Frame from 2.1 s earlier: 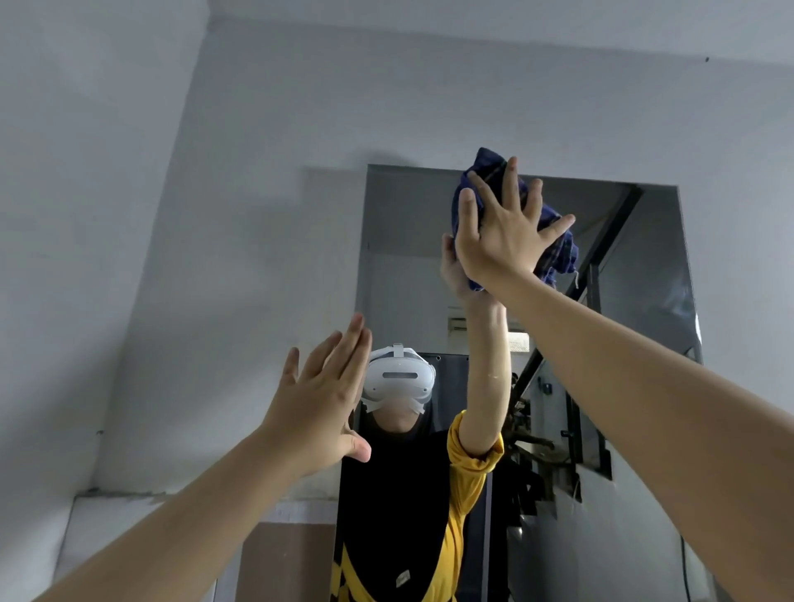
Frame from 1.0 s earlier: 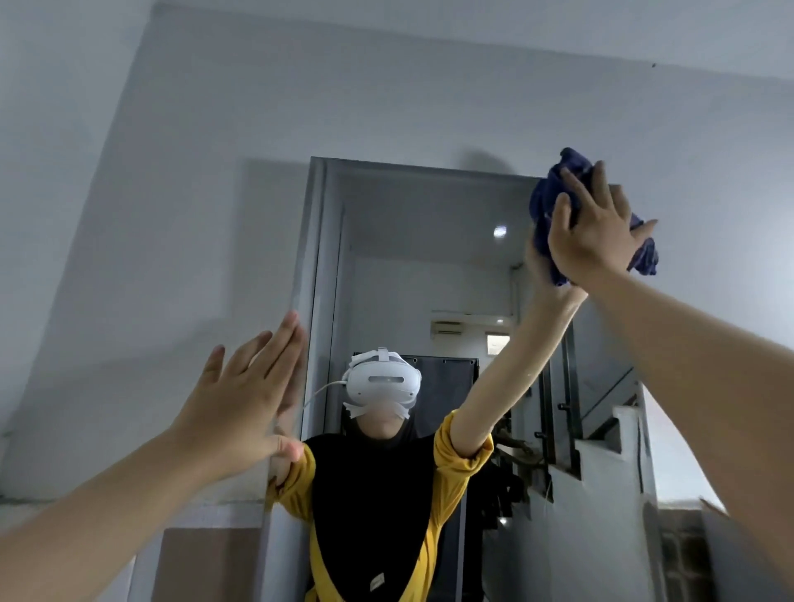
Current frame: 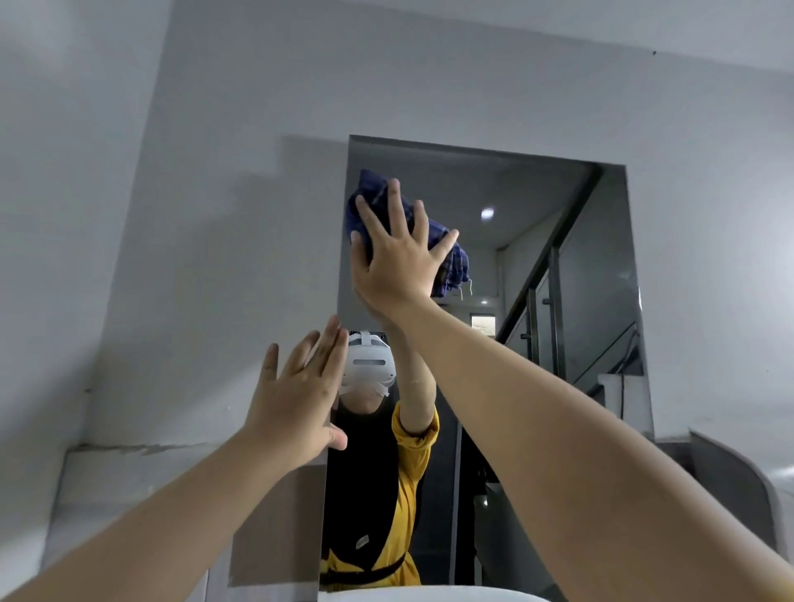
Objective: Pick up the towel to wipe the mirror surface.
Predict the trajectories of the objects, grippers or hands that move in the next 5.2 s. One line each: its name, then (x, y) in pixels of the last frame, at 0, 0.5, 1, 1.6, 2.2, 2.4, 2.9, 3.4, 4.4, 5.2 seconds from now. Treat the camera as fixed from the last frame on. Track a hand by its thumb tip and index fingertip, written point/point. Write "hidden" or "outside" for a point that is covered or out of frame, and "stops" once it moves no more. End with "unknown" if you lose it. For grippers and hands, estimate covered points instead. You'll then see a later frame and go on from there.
blue plaid towel: (403, 236) (455, 272) (605, 285) (471, 315) (365, 338) (433, 341) (583, 345) (524, 398) (428, 419) (599, 474)
left hand: (354, 433)/(340, 321) (333, 450)/(308, 342) (329, 452)/(314, 347) (324, 548)/(311, 393) (292, 560)/(292, 429) (302, 534)/(299, 415) (293, 550)/(291, 418) outside/(299, 485) outside/(295, 492) outside/(293, 497)
right hand: (359, 234)/(361, 201) (418, 291)/(406, 257) (575, 277)/(584, 246) (429, 300)/(443, 266) (331, 372)/(313, 339) (396, 370)/(381, 332) (553, 344)/(566, 308) (481, 377)/(500, 346) (391, 460)/(372, 419) (569, 456)/(597, 429)

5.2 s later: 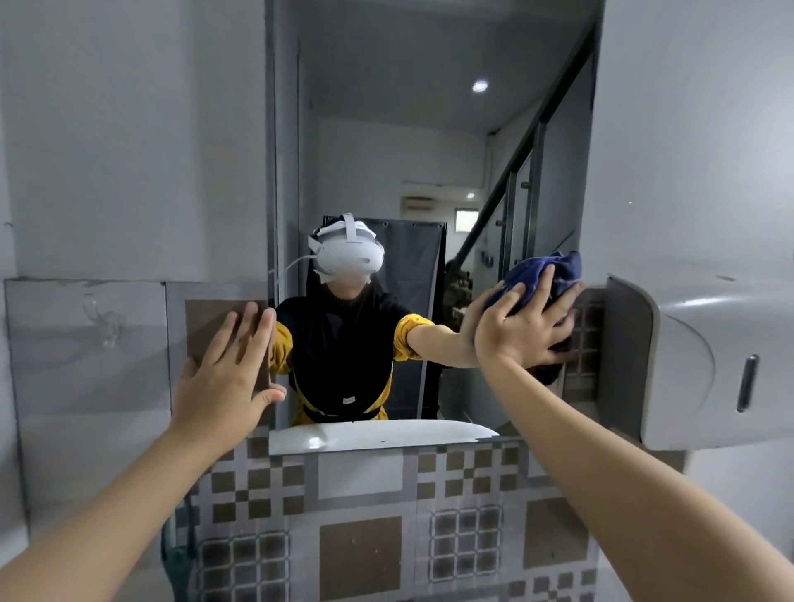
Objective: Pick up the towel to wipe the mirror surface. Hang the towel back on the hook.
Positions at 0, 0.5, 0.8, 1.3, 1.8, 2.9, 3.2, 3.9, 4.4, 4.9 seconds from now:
blue plaid towel: (541, 304) (362, 313) (331, 336) (472, 342) (525, 390) (306, 418) (254, 449) (80, 510) (97, 448) (108, 431)
left hand: (281, 397)/(264, 309) (273, 428)/(262, 355) (271, 452)/(264, 371) (274, 455)/(266, 373) (271, 455)/(266, 373) (212, 461)/(205, 374) (206, 440)/(205, 390) (78, 463)/(96, 420) outside/(54, 373) (44, 390)/(45, 365)
right hand: (517, 289)/(548, 268) (311, 321)/(323, 282) (294, 365)/(278, 330) (436, 360)/(433, 327) (507, 383)/(533, 359) (274, 433)/(285, 398) (260, 447)/(247, 419) (92, 449)/(114, 438) (170, 347)/(116, 359) (130, 343)/(116, 343)

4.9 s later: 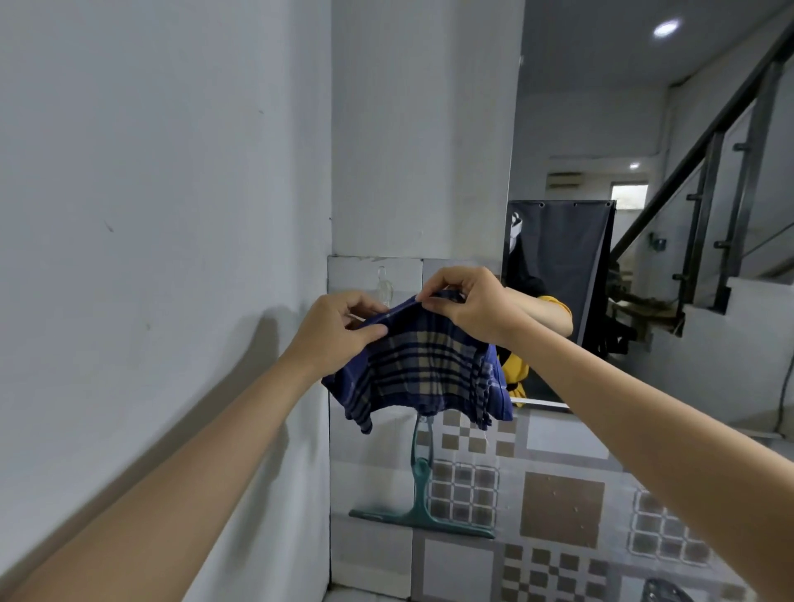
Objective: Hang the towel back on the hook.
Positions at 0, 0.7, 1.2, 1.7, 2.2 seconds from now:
blue plaid towel: (419, 360) (393, 306) (383, 317) (382, 326) (381, 326)
left hand: (386, 328)/(389, 311) (346, 262)/(365, 249) (357, 271)/(371, 260) (370, 278)/(381, 269) (373, 286)/(378, 269)
right hand: (426, 301)/(421, 300) (396, 261)/(395, 248) (384, 268)/(385, 255) (383, 278)/(382, 276) (383, 283)/(384, 267)

